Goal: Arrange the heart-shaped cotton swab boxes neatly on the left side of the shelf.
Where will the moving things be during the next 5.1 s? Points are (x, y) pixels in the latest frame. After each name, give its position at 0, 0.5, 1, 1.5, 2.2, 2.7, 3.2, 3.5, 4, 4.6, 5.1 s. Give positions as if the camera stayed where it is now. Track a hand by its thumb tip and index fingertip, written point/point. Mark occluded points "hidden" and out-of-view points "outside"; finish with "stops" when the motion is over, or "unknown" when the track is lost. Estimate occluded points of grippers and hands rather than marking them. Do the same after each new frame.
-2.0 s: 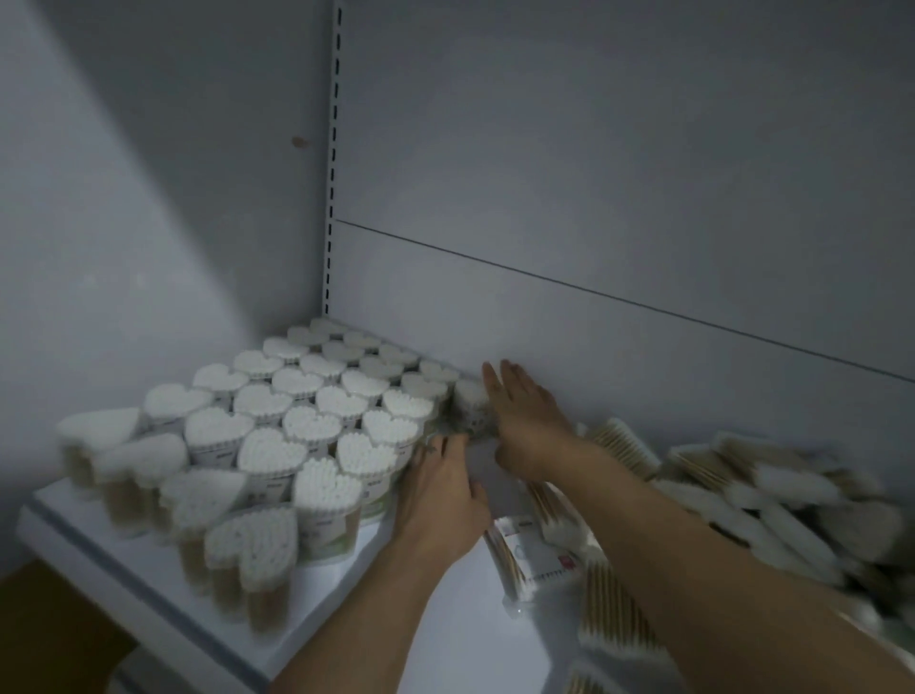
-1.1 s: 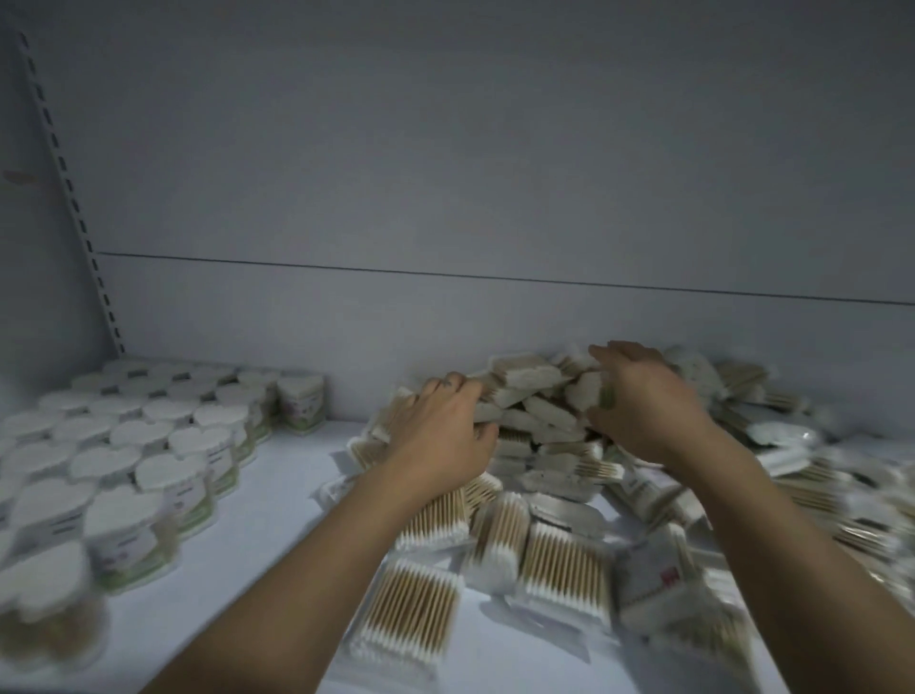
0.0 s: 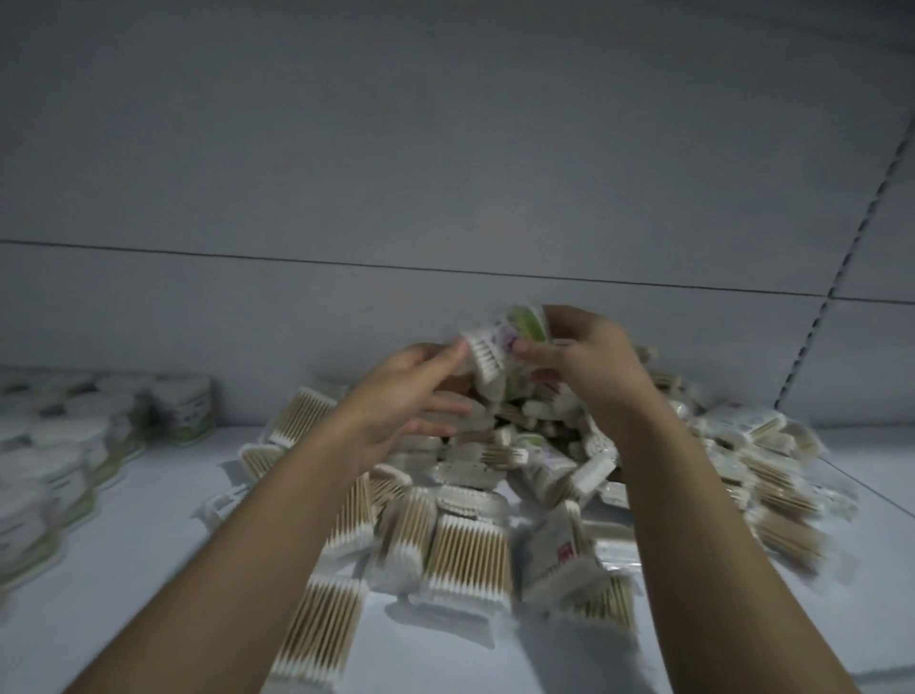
heart-shaped cotton swab box: (508, 343) (307, 344) (189, 403) (176, 437) (174, 430) (170, 423) (166, 415) stops
heart-shaped cotton swab box: hidden (501, 380) (501, 380) (501, 380) (501, 380) (501, 380) (501, 380) (495, 379) (489, 360) (219, 382) (125, 471)
left hand: (469, 347)/(467, 356) (285, 355)/(270, 329) (184, 417)/(189, 357) (163, 439)/(187, 390) (158, 427)/(179, 387) (263, 416)/(286, 366) (434, 395)/(438, 347) (487, 404)/(475, 360) (493, 393)/(464, 316) (224, 375)/(236, 395) (123, 492)/(108, 563)
right hand: (508, 347)/(518, 320) (318, 397)/(351, 312) (198, 479)/(228, 404) (202, 485)/(204, 447) (207, 461)/(221, 417) (273, 422)/(303, 365) (498, 406)/(510, 364) (499, 400)/(504, 350) (502, 381)/(507, 355) (257, 374)/(259, 341) (125, 458)/(154, 432)

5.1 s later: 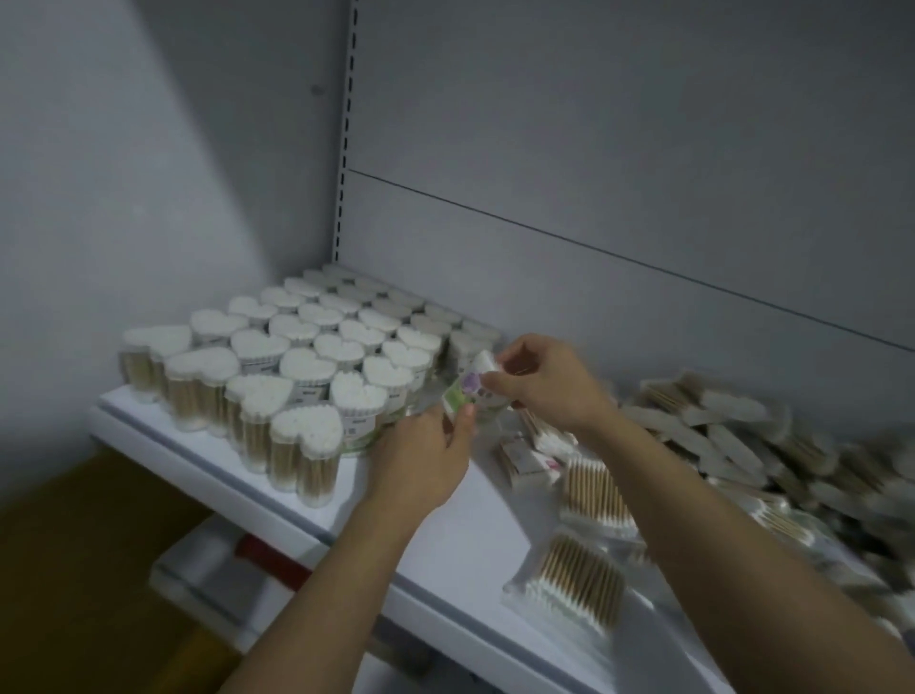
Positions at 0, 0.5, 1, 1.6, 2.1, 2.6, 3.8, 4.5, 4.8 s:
heart-shaped cotton swab box: (472, 388) (462, 378) (456, 369) stops
heart-shaped cotton swab box: (827, 561) (827, 561) (827, 561) (827, 561) (827, 561) (820, 558) (841, 424) (639, 393) (563, 393)
left hand: (469, 403)/(445, 449) (465, 432)/(455, 411) (460, 440)/(457, 402) (547, 442)/(555, 406) (770, 539)/(775, 488) (787, 551)/(765, 510) (850, 494)/(808, 392) (655, 396)/(602, 391) (528, 371)/(533, 396)
right hand: (478, 379)/(498, 367) (463, 395)/(463, 363) (478, 392)/(452, 346) (622, 425)/(616, 371) (864, 560)/(852, 501) (818, 583)/(816, 524) (849, 463)/(857, 372) (694, 371)/(665, 317) (585, 389)/(579, 352)

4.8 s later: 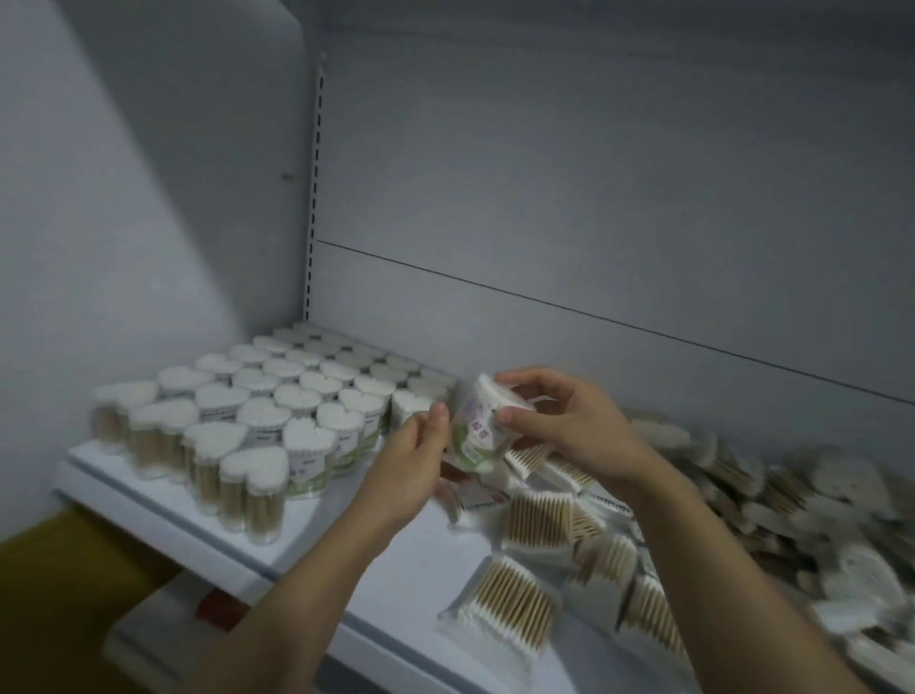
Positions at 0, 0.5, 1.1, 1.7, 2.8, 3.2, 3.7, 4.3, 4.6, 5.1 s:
heart-shaped cotton swab box: (483, 422) (410, 436) (399, 431) stops
heart-shaped cotton swab box: (602, 577) (602, 577) (602, 577) (602, 577) (602, 577) (597, 555) (645, 459) (425, 455) (401, 460) (396, 449)
left hand: (449, 403)/(464, 428) (415, 491)/(408, 467) (425, 490)/(401, 436) (421, 486)/(403, 434) (587, 583)/(554, 552) (560, 537)/(517, 510) (568, 506)/(553, 499) (422, 495)/(407, 444) (403, 498)/(383, 443) (382, 476)/(361, 424)
right hand: (499, 416)/(495, 385) (407, 450)/(405, 412) (458, 435)/(401, 412) (460, 419)/(414, 391) (641, 602)/(656, 553) (582, 570)/(602, 502) (649, 453)/(651, 460) (434, 435)/(432, 451) (383, 467)/(407, 442) (397, 470)/(398, 448)

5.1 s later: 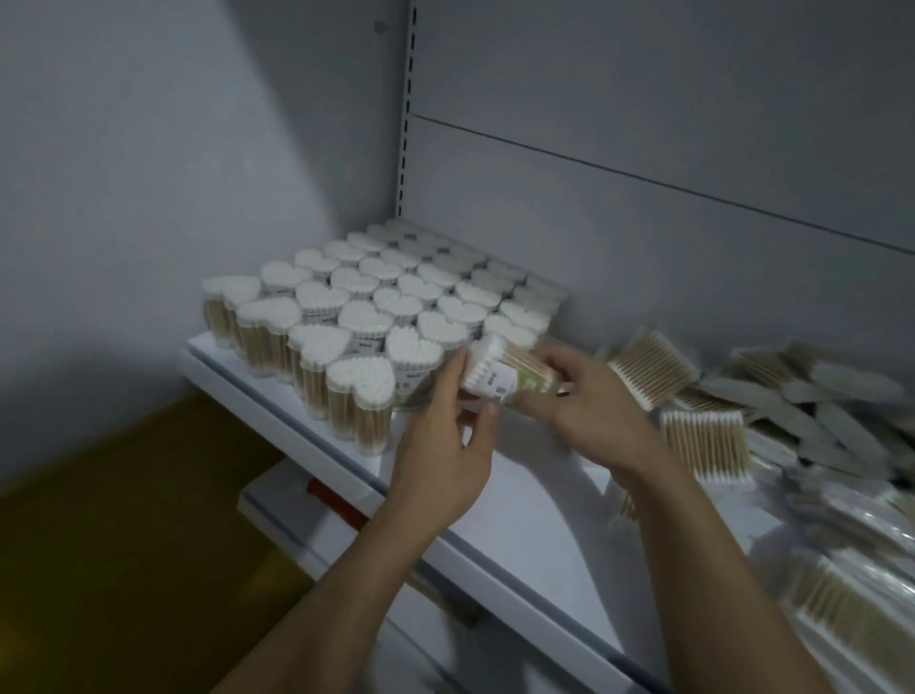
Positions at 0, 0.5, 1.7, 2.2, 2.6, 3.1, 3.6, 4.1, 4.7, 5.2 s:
heart-shaped cotton swab box: (508, 372) (488, 384) (487, 375) stops
heart-shaped cotton swab box: outside outside outside outside outside outside outside (788, 296) (505, 398) (458, 392)
left hand: (493, 401)/(469, 340) (494, 421)/(479, 379) (610, 440)/(612, 409) (909, 513)/(902, 459) outside outside outside (812, 329)/(785, 277) (520, 413)/(493, 353) (467, 456)/(456, 429)
right hand: (510, 396)/(511, 371) (505, 399)/(503, 361) (663, 441)/(680, 378) outside outside outside outside (849, 266)/(818, 291) (558, 390)/(562, 340) (513, 435)/(463, 385)

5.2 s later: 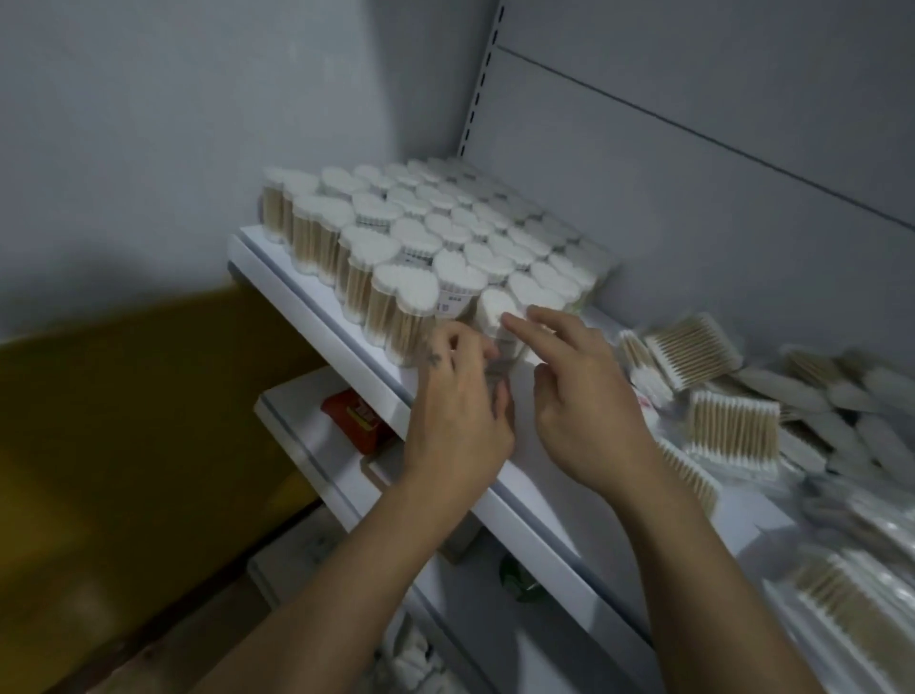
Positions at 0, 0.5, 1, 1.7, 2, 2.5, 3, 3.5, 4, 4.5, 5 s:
heart-shaped cotton swab box: outside outside outside outside outside outside (747, 385) (450, 361) (451, 348) (445, 346) (439, 344)
left hand: (494, 385)/(490, 354) (509, 384)/(510, 343) (743, 404)/(738, 363) outside outside outside (773, 458)/(726, 366) (422, 314)/(432, 259) (420, 301)/(440, 282) (621, 353)/(640, 320) (782, 419)/(772, 374)
right hand: (547, 369)/(506, 314) (527, 366)/(502, 298) (762, 416)/(797, 333) outside outside outside (799, 417)/(829, 344) (456, 362)/(479, 316) (442, 338)/(479, 303) (616, 389)/(678, 335) outside

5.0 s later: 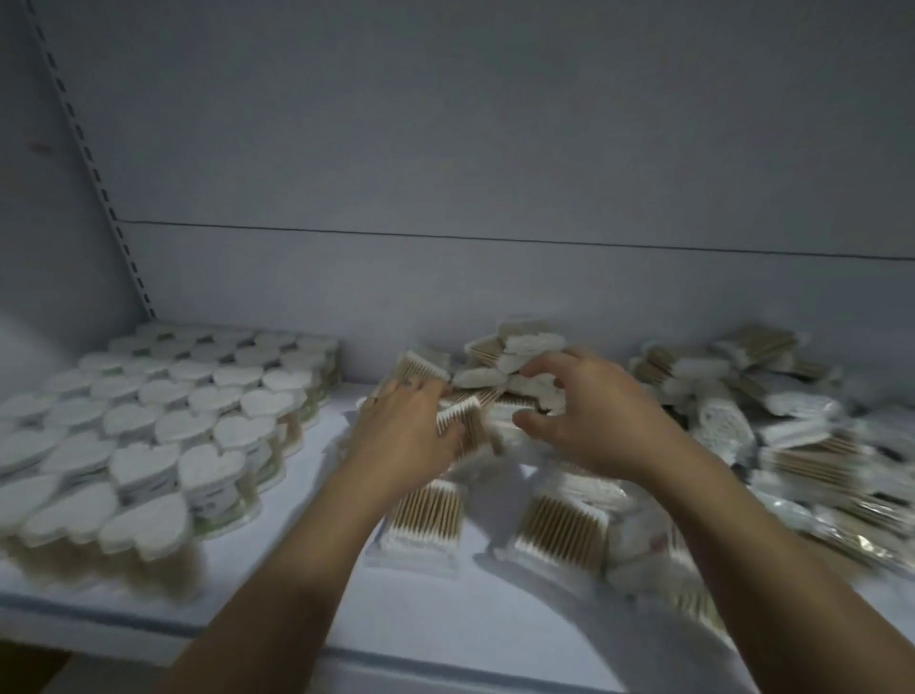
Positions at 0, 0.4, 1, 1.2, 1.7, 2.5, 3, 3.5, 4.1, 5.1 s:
heart-shaped cotton swab box: (722, 426) (722, 426) (722, 426) (715, 412) (673, 381) (327, 332) (320, 350) (313, 352) (340, 340) (340, 340)
heart-shaped cotton swab box: hidden hidden hidden hidden hidden hidden (423, 356) (423, 356) (437, 356) (404, 358)
left hand: (461, 417)/(447, 385) (506, 389)/(486, 351) (626, 388)/(629, 348) (654, 403)/(655, 373) (675, 402)/(667, 342) (345, 338)/(345, 301) (360, 358)/(368, 328) (350, 357)/(347, 342) (424, 376)/(427, 330) (417, 345)/(410, 325)
right hand: (508, 406)/(514, 360) (600, 382)/(594, 340) (700, 388)/(700, 355) (684, 425)/(707, 373) (667, 351)/(679, 363) (345, 402)/(365, 370) (356, 410)/(399, 385) (390, 416)/(417, 385) (422, 399)/(421, 388) (415, 391)/(431, 344)

